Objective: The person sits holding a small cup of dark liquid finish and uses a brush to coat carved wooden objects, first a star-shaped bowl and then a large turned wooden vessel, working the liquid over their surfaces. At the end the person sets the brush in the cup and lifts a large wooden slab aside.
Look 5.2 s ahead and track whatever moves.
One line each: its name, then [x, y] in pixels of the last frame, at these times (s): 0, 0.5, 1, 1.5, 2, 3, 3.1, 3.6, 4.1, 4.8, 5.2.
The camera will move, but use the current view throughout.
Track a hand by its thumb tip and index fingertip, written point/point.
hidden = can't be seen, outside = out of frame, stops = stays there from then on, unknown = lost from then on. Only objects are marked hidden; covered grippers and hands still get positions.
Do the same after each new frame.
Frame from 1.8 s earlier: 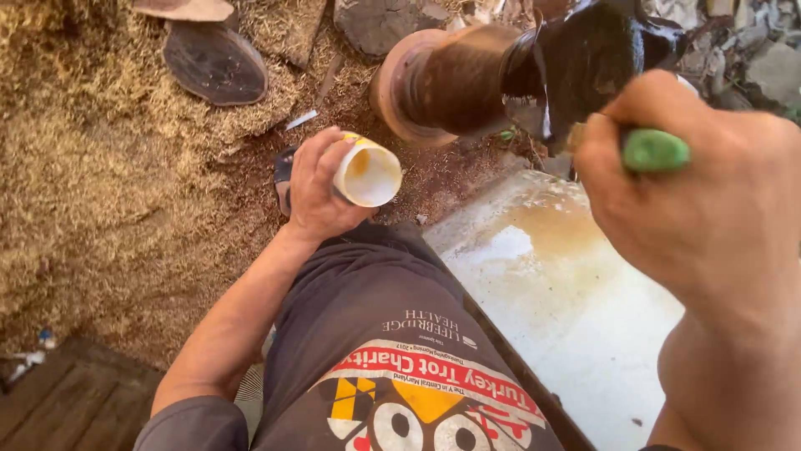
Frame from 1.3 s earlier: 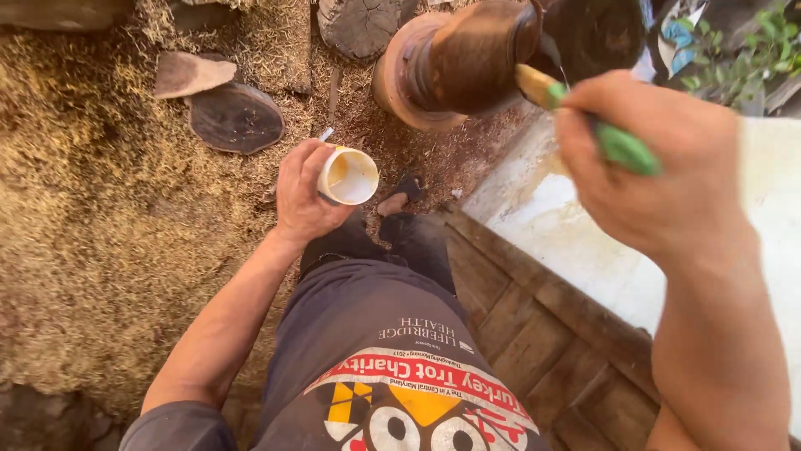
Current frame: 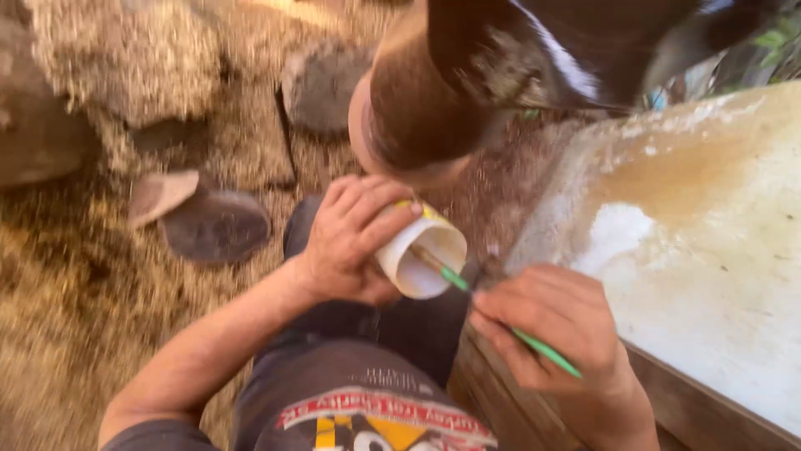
small white plastic cup: [421, 252] [384, 178] [351, 177] [342, 173] [333, 150] [346, 171] [349, 178] [359, 195] [337, 151] [346, 187] [358, 200]
green-handled paintbrush: [482, 298] [513, 282] [526, 259] [548, 310] [478, 256] [563, 242] [555, 247] [475, 181] [413, 154] [408, 164] [514, 211]
tall turned wooden vase with star-shaped top: [451, 75] [451, 75] [471, 55] [467, 56] [467, 64] [461, 76] [462, 78] [454, 77] [443, 67] [439, 88] [431, 106]
left hand: [405, 271]/[415, 204] [377, 230]/[391, 135] [352, 204]/[359, 142] [345, 196]/[353, 133] [331, 169]/[349, 108] [344, 194]/[354, 133] [347, 202]/[361, 147] [356, 217]/[370, 167] [333, 175]/[355, 113] [338, 209]/[362, 147] [349, 223]/[374, 168]
right hand: [476, 311]/[488, 301] [510, 312]/[518, 314] [520, 279]/[502, 274] [480, 282]/[461, 266] [456, 283]/[441, 288] [530, 274]/[536, 272] [520, 277]/[524, 281] [447, 224]/[455, 224] [436, 211]/[440, 194] [383, 217]/[387, 205] [470, 244]/[484, 236]

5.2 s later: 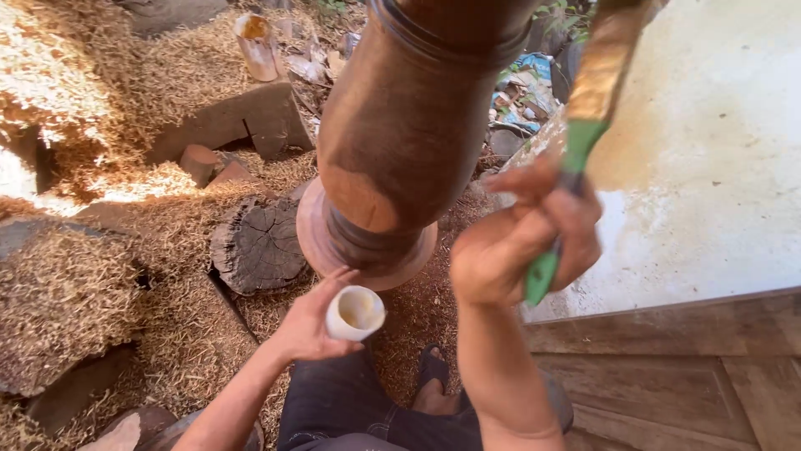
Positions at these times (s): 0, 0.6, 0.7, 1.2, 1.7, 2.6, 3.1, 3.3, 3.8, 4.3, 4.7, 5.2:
small white plastic cup: [354, 314] [354, 311] [374, 306] [405, 306] [367, 202] [323, 294] [312, 289] [302, 274] [298, 269] [308, 277] [309, 277] [334, 298]
green-handled paintbrush: [581, 144] [592, 317] [519, 357] [487, 331] [653, 175] [626, 142] [745, 217] [559, 155] [661, 133] [548, 141] [671, 123] [536, 224]
left hand: [356, 348]/[354, 272] [354, 339]/[351, 274] [359, 335]/[366, 264] [389, 324]/[408, 260] [399, 259]/[351, 158] [336, 322]/[322, 262] [321, 317]/[316, 257] [313, 301]/[301, 236] [310, 293]/[299, 234] [319, 301]/[300, 237] [320, 302]/[303, 237] [343, 323]/[325, 261]
right hand: [550, 224]/[563, 198] [622, 349]/[654, 324] [568, 410]/[591, 379] [466, 356]/[469, 326] [678, 237]/[702, 219] [610, 219]/[596, 219] [570, 242]/[567, 233] [559, 236]/[560, 224] [640, 200]/[662, 175] [521, 225]/[535, 206] [662, 234]/[667, 198] [521, 290]/[545, 284]

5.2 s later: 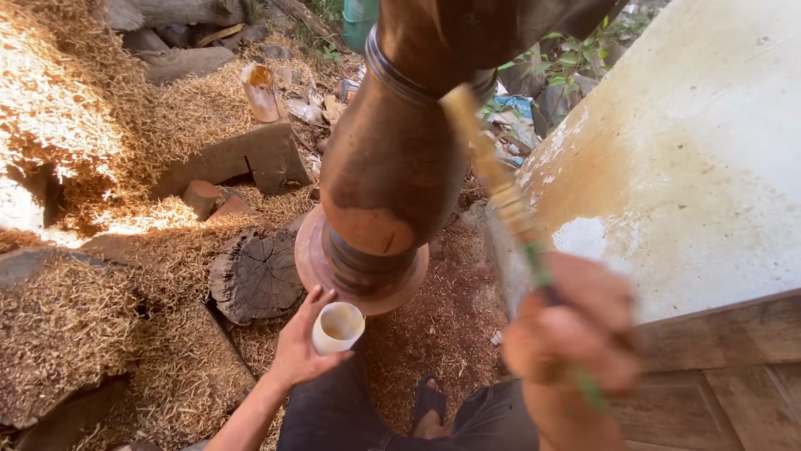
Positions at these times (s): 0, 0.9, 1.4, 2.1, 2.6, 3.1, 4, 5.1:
small white plastic cup: [338, 328] [345, 330] [323, 321] [358, 347] [369, 350] [374, 337] [392, 181] [317, 307]
green-handled paintbrush: [528, 247] [649, 129] [497, 264] [508, 185] [492, 254] [423, 365] [659, 204] [626, 245]
tall turned wooden vase with star-shaped top: [394, 157] [397, 154] [395, 161] [401, 163] [404, 161] [391, 183] [391, 183] [419, 165]
left hand: [347, 354]/[329, 292] [354, 353]/[337, 300] [336, 344]/[320, 288] [369, 364]/[350, 313] [379, 371]/[354, 309] [372, 360]/[373, 296] [421, 234]/[360, 142] [326, 322]/[301, 261]
right hand: [519, 306]/[540, 299] outside/[760, 172] [504, 305]/[520, 311] [511, 251]/[515, 233] [505, 307]/[519, 301] [430, 397]/[417, 369] [606, 353]/[603, 320] [633, 317]/[633, 311]

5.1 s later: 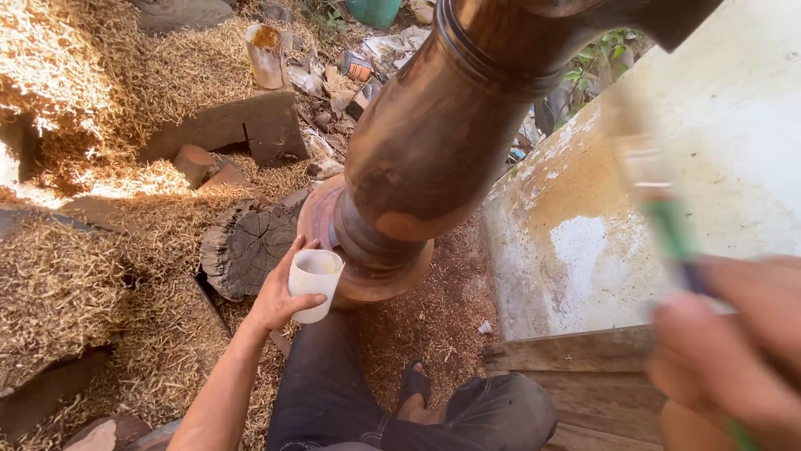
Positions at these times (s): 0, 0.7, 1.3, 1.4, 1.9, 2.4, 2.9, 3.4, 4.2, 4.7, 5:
small white plastic cup: [314, 282] [298, 277] [303, 285] [304, 288] [335, 315] [384, 337] [339, 319] [336, 317] [337, 323] [320, 312] [320, 313]
green-handled paintbrush: [670, 238] [766, 222] [561, 176] [525, 205] [479, 175] [496, 165] [727, 180] [561, 214] [597, 141] [479, 179] [734, 147]
tall turned wooden vase with star-shaped top: [428, 144] [412, 143] [410, 149] [403, 148] [404, 140] [405, 140] [422, 140] [420, 136] [407, 133] [399, 136] [397, 135]
left hand: [324, 297]/[300, 233] [301, 290]/[296, 231] [310, 302]/[297, 239] [312, 308]/[305, 245] [342, 340]/[327, 277] [384, 360]/[374, 307] [350, 339]/[328, 280] [344, 336]/[329, 283] [350, 345]/[330, 290] [332, 333]/[319, 285] [333, 334]/[317, 285]
right hand: [665, 310]/[674, 305] [649, 281]/[684, 275] [544, 225]/[540, 228] [523, 244]/[516, 252] [468, 253]/[489, 242] [499, 247]/[516, 223] [665, 261]/[653, 235] [533, 255]/[544, 246] [584, 205]/[602, 192] [488, 238]/[502, 230] [683, 234]/[739, 208]

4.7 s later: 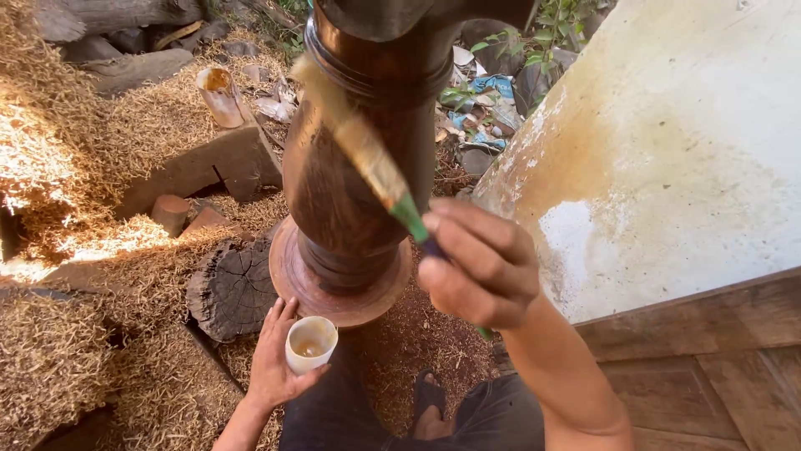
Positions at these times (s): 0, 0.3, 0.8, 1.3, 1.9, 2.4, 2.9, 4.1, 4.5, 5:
small white plastic cup: [310, 345] [310, 346] [308, 343] [308, 342] [334, 352] [400, 361] [423, 344] [398, 270] [342, 216] [280, 292]
green-handled paintbrush: [403, 207] [639, 141] [642, 161] [498, 181] [375, 210] [349, 206] [554, 246] [487, 307] [671, 96] [671, 171]
tall turned wooden vase with star-shaped top: [363, 157] [361, 156] [357, 162] [357, 168] [364, 165] [368, 155] [365, 157] [346, 164] stops
left hand: [326, 364]/[306, 317] [326, 364]/[304, 318] [321, 362]/[305, 317] [319, 364]/[304, 318] [345, 370]/[323, 327] [400, 383]/[377, 338] [425, 369]/[401, 306] [400, 314]/[379, 227] [376, 267]/[318, 181] [305, 313]/[266, 265]
right hand: [425, 264]/[432, 256] [610, 237]/[652, 207] [660, 256]/[691, 225] [540, 242]/[560, 218] [395, 280]/[403, 263] [406, 249]/[413, 233] [576, 288]/[594, 272] [494, 326]/[491, 318] [712, 157]/[718, 126] [591, 215]/[620, 211]

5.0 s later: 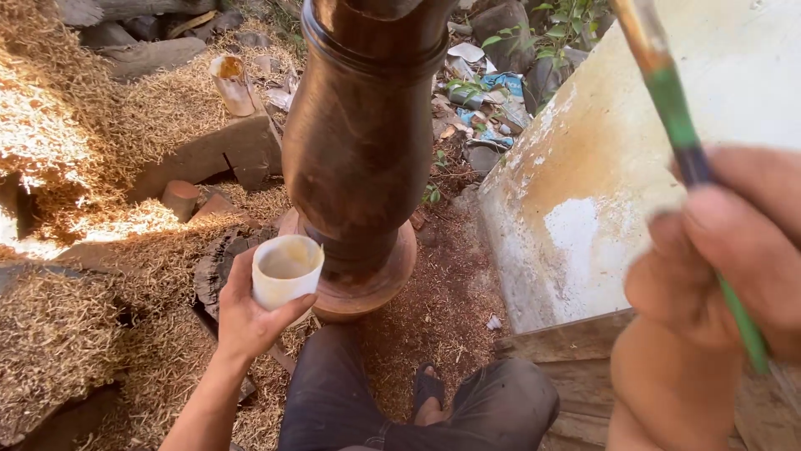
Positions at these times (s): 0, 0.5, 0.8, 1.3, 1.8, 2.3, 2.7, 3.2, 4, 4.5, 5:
small white plastic cup: [287, 274] [289, 294] [282, 300] [285, 306] [290, 311] [295, 316] [300, 313] [377, 336] [393, 345] [476, 366] outside
green-handled paintbrush: [686, 150] [577, 176] [668, 167] [533, 125] [512, 161] [539, 148] [423, 155] [383, 195] [670, 42] outside [563, 266]
tall turned wooden vase with star-shaped top: [360, 138] [360, 138] [360, 138] [366, 137] [368, 148] [364, 147] [364, 148] [369, 141] [332, 137] [375, 103] [375, 103]
left hand: [310, 296]/[273, 247] [310, 311]/[276, 269] [304, 316]/[272, 276] [307, 325]/[274, 284] [310, 328]/[278, 287] [314, 335]/[282, 291] [313, 338]/[297, 275] [384, 360]/[352, 295] [405, 364]/[380, 322] [492, 395]/[437, 333] outside
right hand: [602, 195]/[631, 189] [566, 222]/[555, 225] [640, 224]/[654, 233] [526, 186]/[541, 167] [490, 239]/[507, 225] [494, 217]/[493, 196] [445, 216]/[445, 207] [405, 261]/[417, 244] [703, 100]/[709, 81] outside [554, 219]/[550, 230]

